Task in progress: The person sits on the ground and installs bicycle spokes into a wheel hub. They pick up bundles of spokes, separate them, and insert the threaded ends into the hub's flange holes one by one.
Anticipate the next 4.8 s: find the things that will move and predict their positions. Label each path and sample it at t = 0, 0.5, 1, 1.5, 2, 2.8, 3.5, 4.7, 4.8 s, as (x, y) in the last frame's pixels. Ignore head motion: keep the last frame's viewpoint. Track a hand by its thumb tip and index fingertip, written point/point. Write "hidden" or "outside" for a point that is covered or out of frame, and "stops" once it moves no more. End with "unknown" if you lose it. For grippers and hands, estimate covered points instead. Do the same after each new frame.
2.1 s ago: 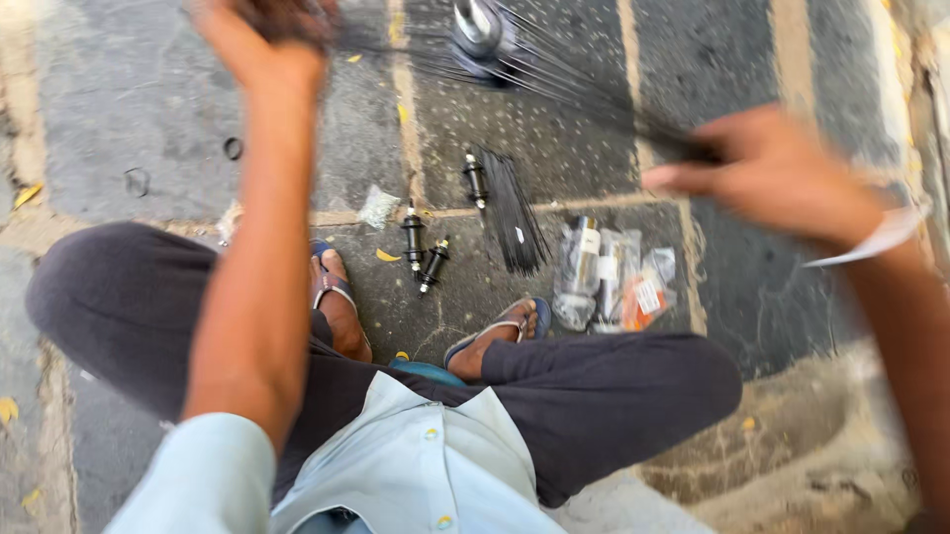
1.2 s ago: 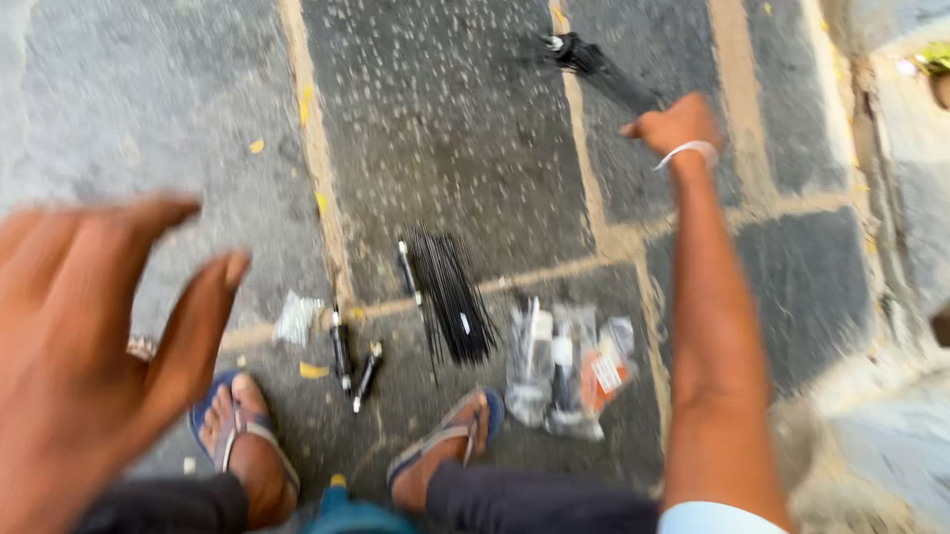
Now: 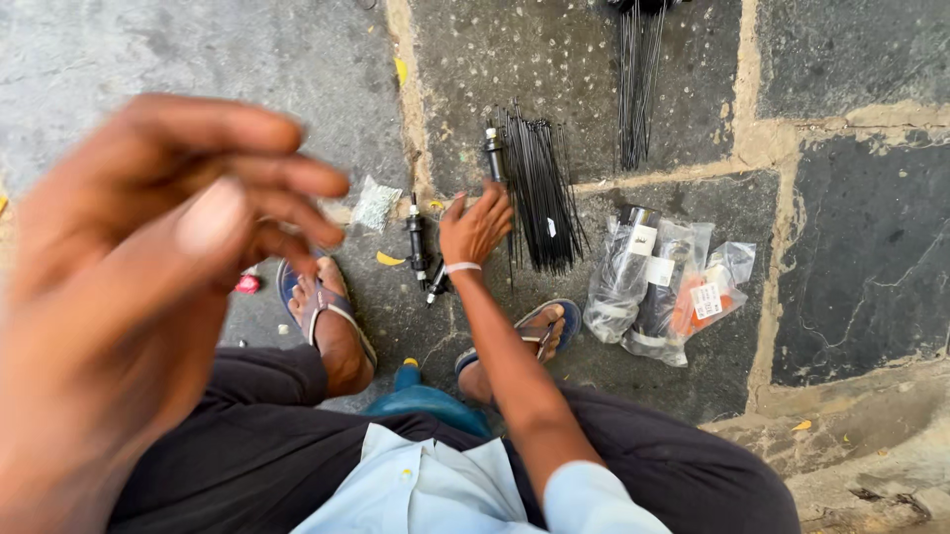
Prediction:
black wheel hub: (496, 160) (434, 154) (298, 271) (268, 223) (334, 223) (349, 230) (342, 251) (325, 261) (329, 261)
bunch of black spokes: hidden hidden hidden (529, 157) (787, 145) (646, 440) (675, 479) hidden hidden
left hand: (226, 192)/(266, 132) (330, 178)/(276, 152) (278, 159)/(309, 189) (264, 140)/(304, 138) (362, 199)/(374, 156) (394, 246)/(389, 200) (388, 269)/(382, 214) (363, 265)/(356, 221) (372, 269)/(368, 225)
right hand: (463, 193)/(486, 181) (428, 167)/(432, 163) (531, 166)/(551, 167) (531, 173)/(540, 166) (753, 114)/(784, 115) (508, 328)/(582, 342) unknown

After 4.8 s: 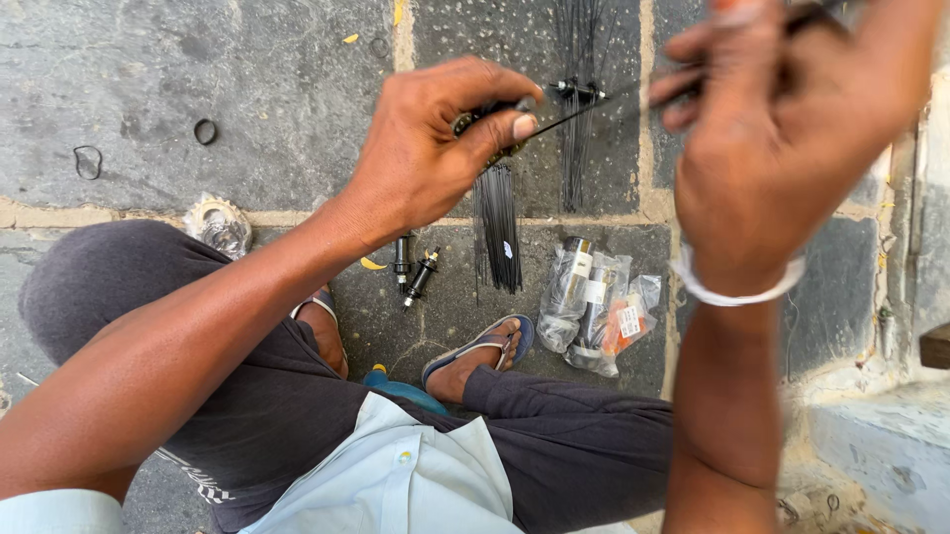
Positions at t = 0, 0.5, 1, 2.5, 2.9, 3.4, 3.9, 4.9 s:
black wheel hub: (494, 125) (499, 120) (501, 125) (499, 120) (493, 106) (497, 42) (485, 57) (509, 96)
bunch of black spokes: (712, 67) (711, 52) (705, 23) (705, 41) hidden hidden hidden hidden
bunch of black spokes: hidden hidden hidden hidden hidden (504, 201) (544, 191) (777, 54)
left hand: (532, 122)/(534, 95) (531, 117)/(532, 86) (532, 122)/(537, 98) (528, 113)/(535, 89) (522, 97)/(527, 72) (504, 45)/(502, 24) (514, 49)/(513, 26) (538, 88)/(549, 68)
right hand: (727, 8)/(721, 1) (786, 14)/outside (677, 8)/outside (784, 6)/outside (644, 51)/(640, 31) (504, 206)/(514, 208) (539, 177)/(538, 185) (842, 16)/outside

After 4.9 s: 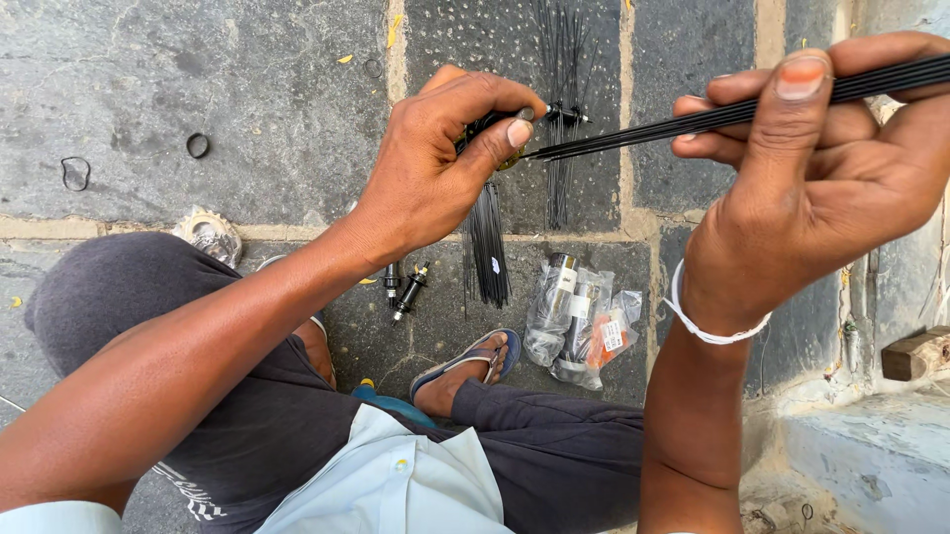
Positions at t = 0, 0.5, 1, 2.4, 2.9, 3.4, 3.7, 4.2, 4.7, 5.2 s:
black wheel hub: (497, 136) (500, 136) (498, 141) (499, 138) (507, 142) (510, 142) (515, 144) (479, 63) (490, 53) (509, 109)
bunch of black spokes: (742, 113) (640, 78) (684, 80) (706, 147) (711, 176) (717, 186) (722, 175) hidden hidden hidden
bunch of black spokes: hidden hidden hidden hidden hidden hidden hidden hidden (485, 215) (705, 145)
left hand: (525, 130)/(535, 111) (528, 124)/(531, 106) (532, 137)/(531, 116) (533, 127)/(543, 107) (535, 127)/(545, 108) (537, 126)/(546, 108) (542, 129)/(548, 115) (503, 60)/(498, 45) (511, 61)/(502, 36) (549, 91)/(545, 75)
right hand: (798, 85)/(818, 63) (671, 62)/(659, 62) (738, 47)/(738, 1) (733, 87)/(739, 90) (680, 145)/(699, 166) (714, 158)/(736, 141) (694, 128)/(709, 127) (505, 200)/(514, 204) (488, 224)/(497, 214) (729, 126)/(743, 122)

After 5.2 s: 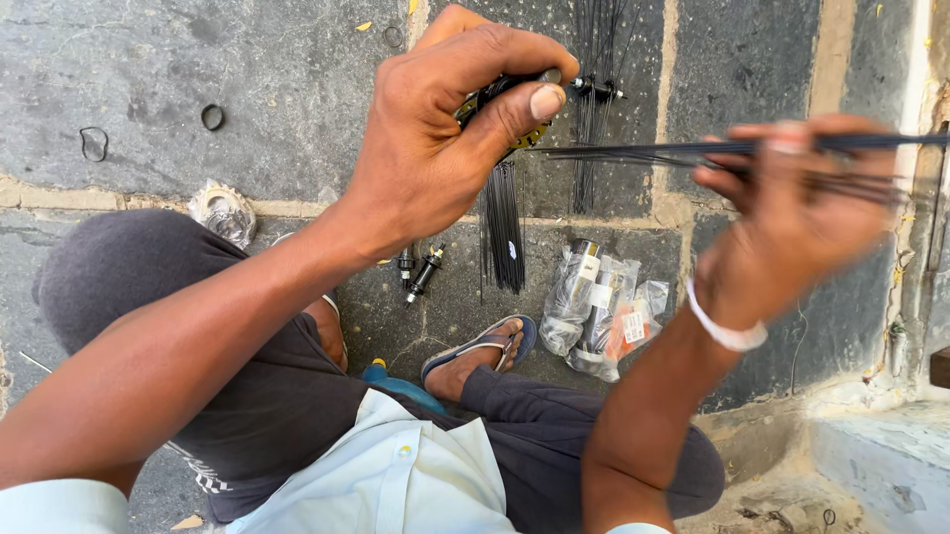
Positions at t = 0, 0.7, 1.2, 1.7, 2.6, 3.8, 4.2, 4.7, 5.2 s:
black wheel hub: (512, 108) (510, 109) (506, 104) (505, 102) (508, 116) (510, 107) (507, 109) (513, 112) (501, 90)
bunch of black spokes: (742, 150) (724, 182) (732, 166) (727, 166) (725, 174) (734, 202) (728, 192) (727, 194) (753, 193)
left hand: (558, 90)/(555, 70) (555, 99)/(553, 79) (551, 96)/(552, 74) (539, 94)/(548, 67) (550, 98)/(554, 77) (546, 90)/(552, 68) (544, 99)/(552, 72) (549, 101)/(556, 76) (538, 78)/(546, 55)
right hand: (773, 130)/(790, 126) (734, 162)/(752, 150) (772, 141)/(791, 147) (732, 138)/(730, 119) (770, 157)/(814, 132) (840, 214)/(839, 130) (810, 202)/(862, 118) (799, 195)/(849, 118) (928, 244)/(893, 130)

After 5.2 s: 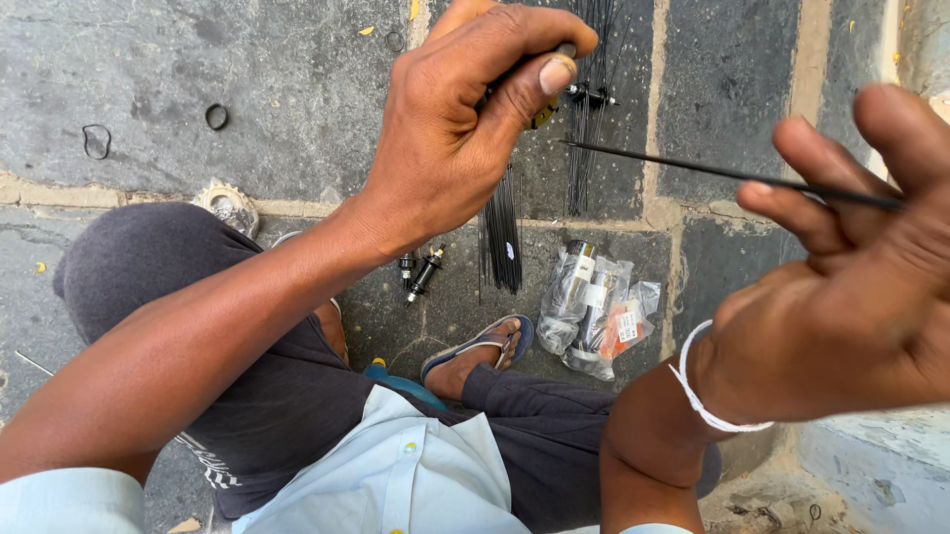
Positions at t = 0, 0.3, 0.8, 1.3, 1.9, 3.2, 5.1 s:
black wheel hub: (531, 86) (532, 102) (538, 92) (541, 101) (553, 117) (550, 110) (500, 199)
bunch of black spokes: (764, 178) (751, 176) (746, 175) (741, 174) hidden hidden hidden
left hand: (568, 74)/(573, 55) (576, 90)/(579, 64) (565, 77)/(573, 61) (575, 85)/(584, 68) (587, 95)/(595, 82) (608, 92)/(623, 79) (551, 82)/(553, 100)
right hand: (923, 217)/(889, 120) (908, 223)/(824, 133) (767, 159)/(729, 121) (879, 190)/(826, 132) (573, 150)/(630, 91) (518, 151)/(609, 87) unknown

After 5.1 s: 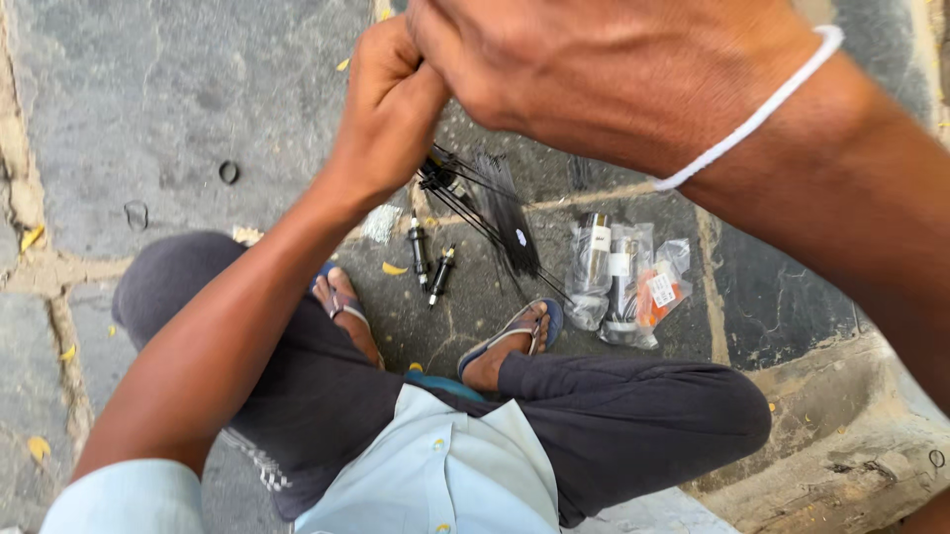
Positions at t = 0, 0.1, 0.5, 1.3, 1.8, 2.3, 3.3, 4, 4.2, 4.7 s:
black wheel hub: (432, 172) (424, 170) (384, 148) (406, 151) (410, 160) (422, 157) (435, 156) (426, 113) (436, 102) (416, 119)
left hand: (443, 56)/(454, 73) (422, 33)/(434, 68) outside/(316, 34) outside/(292, 36) outside/(403, 33) outside/(433, 41) (414, 20)/(428, 75) (351, 33)/(359, 76) (381, 25)/(374, 80) outside/(374, 85)

